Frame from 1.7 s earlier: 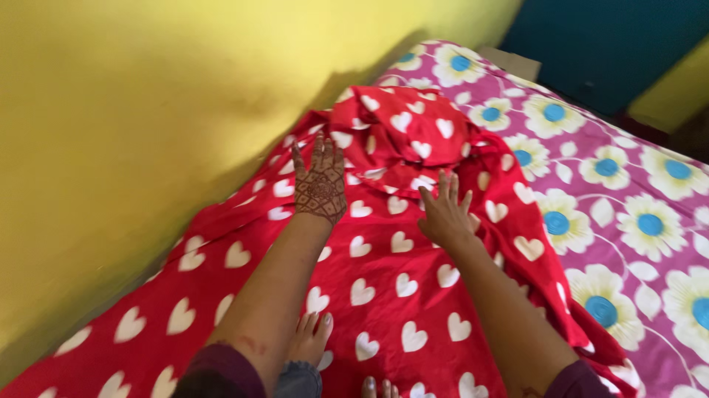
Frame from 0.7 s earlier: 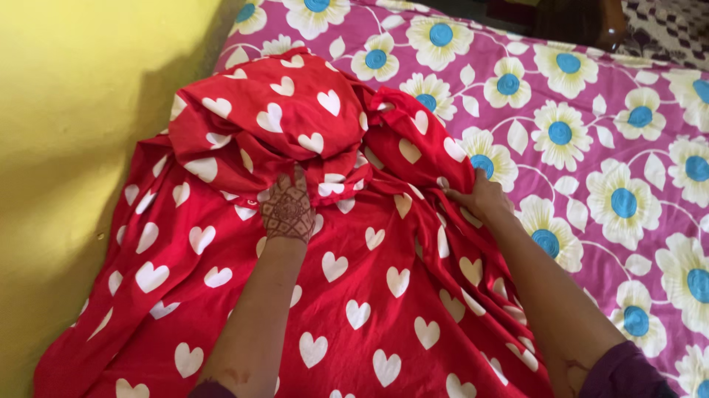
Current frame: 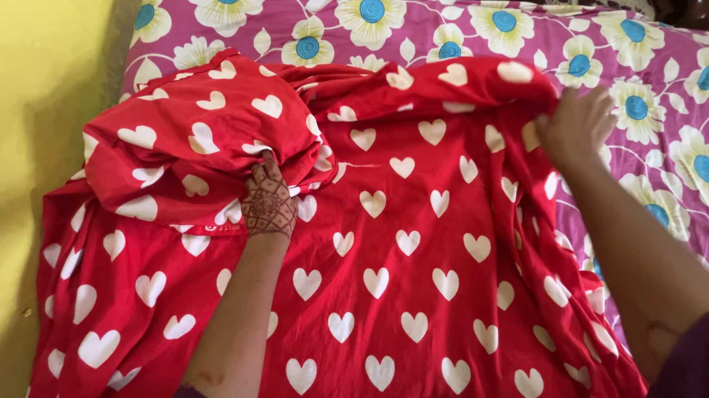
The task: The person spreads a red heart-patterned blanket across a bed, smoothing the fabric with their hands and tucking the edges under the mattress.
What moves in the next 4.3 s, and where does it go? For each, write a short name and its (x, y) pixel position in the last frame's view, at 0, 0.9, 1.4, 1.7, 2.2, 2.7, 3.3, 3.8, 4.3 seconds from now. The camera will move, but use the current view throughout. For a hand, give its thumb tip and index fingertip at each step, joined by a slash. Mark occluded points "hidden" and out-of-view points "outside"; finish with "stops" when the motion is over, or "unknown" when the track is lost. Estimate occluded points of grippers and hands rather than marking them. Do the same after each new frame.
red blanket with white hearts: (338, 243) (328, 245) (326, 244) (327, 246) (323, 243) (316, 247) (298, 252) (312, 229) (336, 167)
left hand: (292, 195)/(264, 148) (279, 207)/(264, 173) (267, 248)/(256, 183) (247, 235)/(221, 181) (227, 209)/(227, 191) (242, 202)/(233, 176) (236, 212)/(226, 187) (237, 216)/(242, 191) (177, 75)/(166, 86)
right hand: (542, 122)/(570, 105) (463, 165)/(465, 155) (467, 160)/(470, 144) (388, 180)/(392, 147) (391, 172)/(389, 163) (379, 174)/(388, 162) (356, 156)/(360, 133) (368, 126)/(355, 80) outside/(488, 6)

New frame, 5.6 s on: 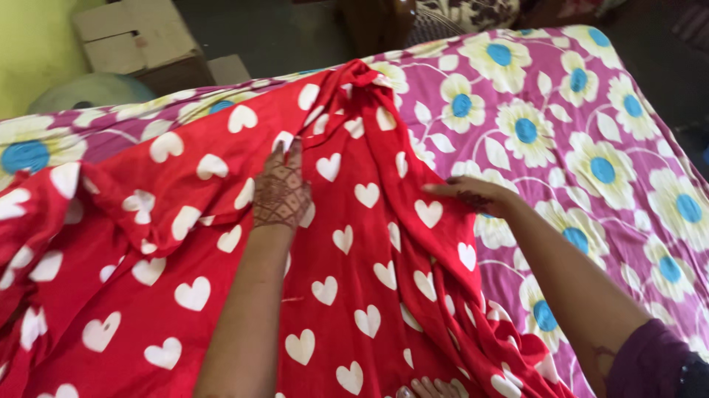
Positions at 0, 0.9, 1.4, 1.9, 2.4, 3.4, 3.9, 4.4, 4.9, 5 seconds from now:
red blanket with white hearts: (305, 265) (320, 263) (327, 263) (343, 258) (353, 251) (345, 249) (327, 244) (318, 249) (309, 249) (305, 250)
left hand: (306, 181)/(294, 137) (343, 167)/(346, 145) (339, 190)/(329, 145) (332, 212)/(316, 166) (328, 220)/(321, 180) (309, 224)/(301, 186) (212, 224)/(191, 193) (173, 217)/(164, 211) (196, 214)/(176, 207) (212, 237)/(189, 218)
right hand: (429, 189)/(439, 200) (407, 186)/(400, 195) (451, 116)/(448, 109) (539, 116)/(550, 104) (499, 169)/(505, 175) (439, 151)/(444, 111) (420, 170)/(430, 151) (446, 162)/(446, 149) (374, 174)/(380, 144) (363, 189)/(356, 159)

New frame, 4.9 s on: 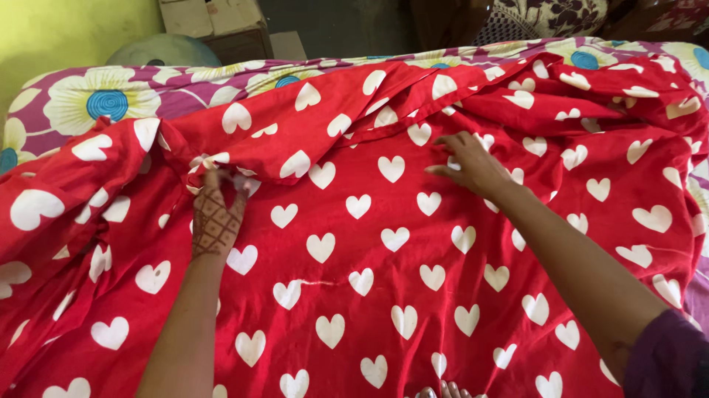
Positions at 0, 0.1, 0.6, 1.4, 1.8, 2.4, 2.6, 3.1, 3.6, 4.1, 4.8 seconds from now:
red blanket with white hearts: (349, 238) (346, 239) (346, 238) (334, 243) (310, 265) (283, 262) (264, 269) (235, 283) (194, 282) (159, 312) (159, 290)
left hand: (248, 186)/(230, 175) (259, 210)/(240, 188) (237, 206)/(228, 190) (227, 214)/(218, 200) (122, 206)/(77, 160) outside outside (115, 160)/(104, 128) (7, 324)/outside (33, 349)/outside outside
right hand: (427, 173)/(437, 144) (413, 187)/(411, 155) (407, 161)/(412, 157) (413, 168)/(404, 144) (337, 185)/(329, 133) (326, 114)/(334, 100) (327, 129)/(356, 66) (144, 183)/(131, 95) (125, 171)/(152, 145) (70, 154)/(23, 131) (40, 118)/outside

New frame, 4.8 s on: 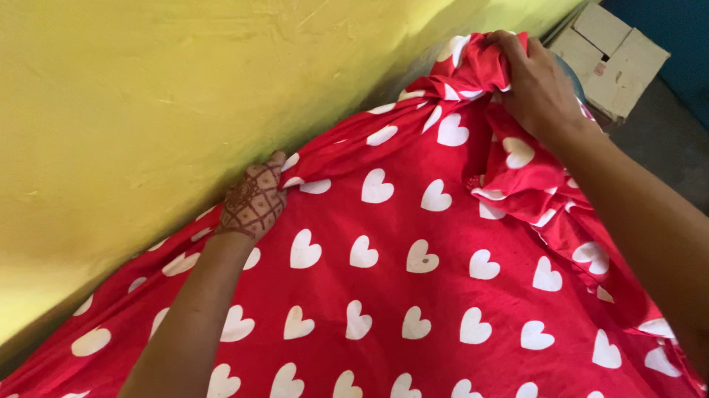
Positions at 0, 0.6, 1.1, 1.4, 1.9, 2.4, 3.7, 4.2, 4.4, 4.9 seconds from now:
red blanket with white hearts: (404, 276) (418, 273) (406, 271) (399, 271) (394, 274) (385, 275) (423, 261) (416, 263) stops
left hand: (283, 191)/(284, 150) (290, 192)/(279, 170) (277, 179)/(276, 169) (290, 186)/(269, 170) (268, 183)/(266, 161) (270, 200)/(270, 166) (346, 197)/(333, 214) (333, 189)/(331, 163) (333, 190)/(330, 164) (324, 192)/(322, 165)
right hand: (499, 88)/(493, 39) (577, 176)/(569, 145) (582, 117)/(584, 90) (487, 158)/(498, 49) (466, 65)/(463, 53) (477, 68)/(479, 60) (536, 53)/(524, 46) (537, 67)/(494, 48) (524, 78)/(509, 43) (518, 78)/(502, 60)

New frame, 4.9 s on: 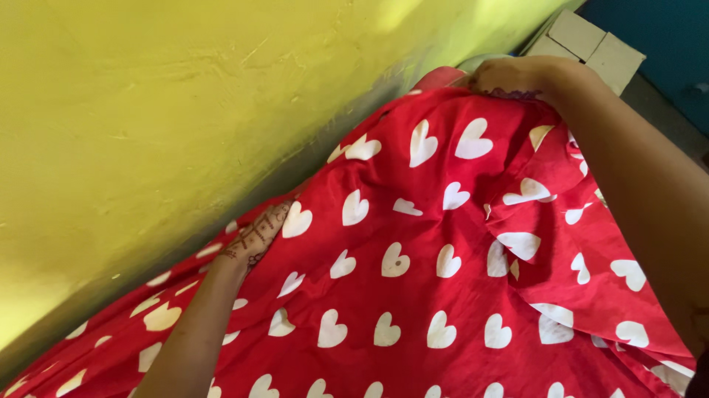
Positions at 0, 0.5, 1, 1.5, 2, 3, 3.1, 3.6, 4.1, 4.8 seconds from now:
red blanket with white hearts: (393, 271) (392, 272) (394, 269) (394, 262) (320, 301) (219, 376) (215, 374) (211, 385) outside outside
left hand: (300, 204)/(301, 179) (299, 218)/(274, 195) (287, 204)/(264, 190) (339, 194)/(337, 158) (252, 310)/(249, 267) (48, 384)/(38, 368) (35, 372)/(32, 364) (60, 363)/(54, 367) outside outside
right hand: (483, 88)/(469, 72) (531, 91)/(520, 83) (565, 109)/(559, 110) (426, 138)/(420, 106) (422, 130)/(435, 94) (144, 288)/(158, 276) (155, 276)/(162, 267) (178, 286)/(159, 279) (153, 335)/(191, 311) (133, 335)/(209, 304)

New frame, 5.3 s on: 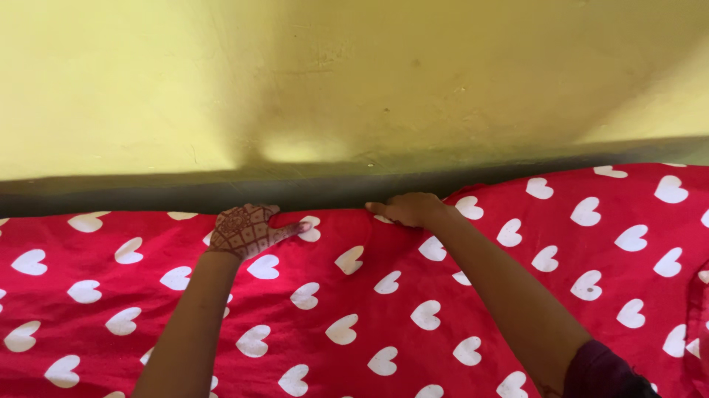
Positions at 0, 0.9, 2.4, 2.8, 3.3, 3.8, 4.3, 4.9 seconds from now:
red blanket with white hearts: (377, 301) (373, 297) (600, 314) (602, 307) outside outside outside outside
left hand: (306, 234)/(274, 218) (287, 199)/(268, 187) (533, 258)/(554, 223) (652, 299)/(684, 273) outside outside outside outside
right hand: (369, 205)/(392, 221) (376, 231)/(377, 199) (706, 260)/outside outside outside outside outside outside

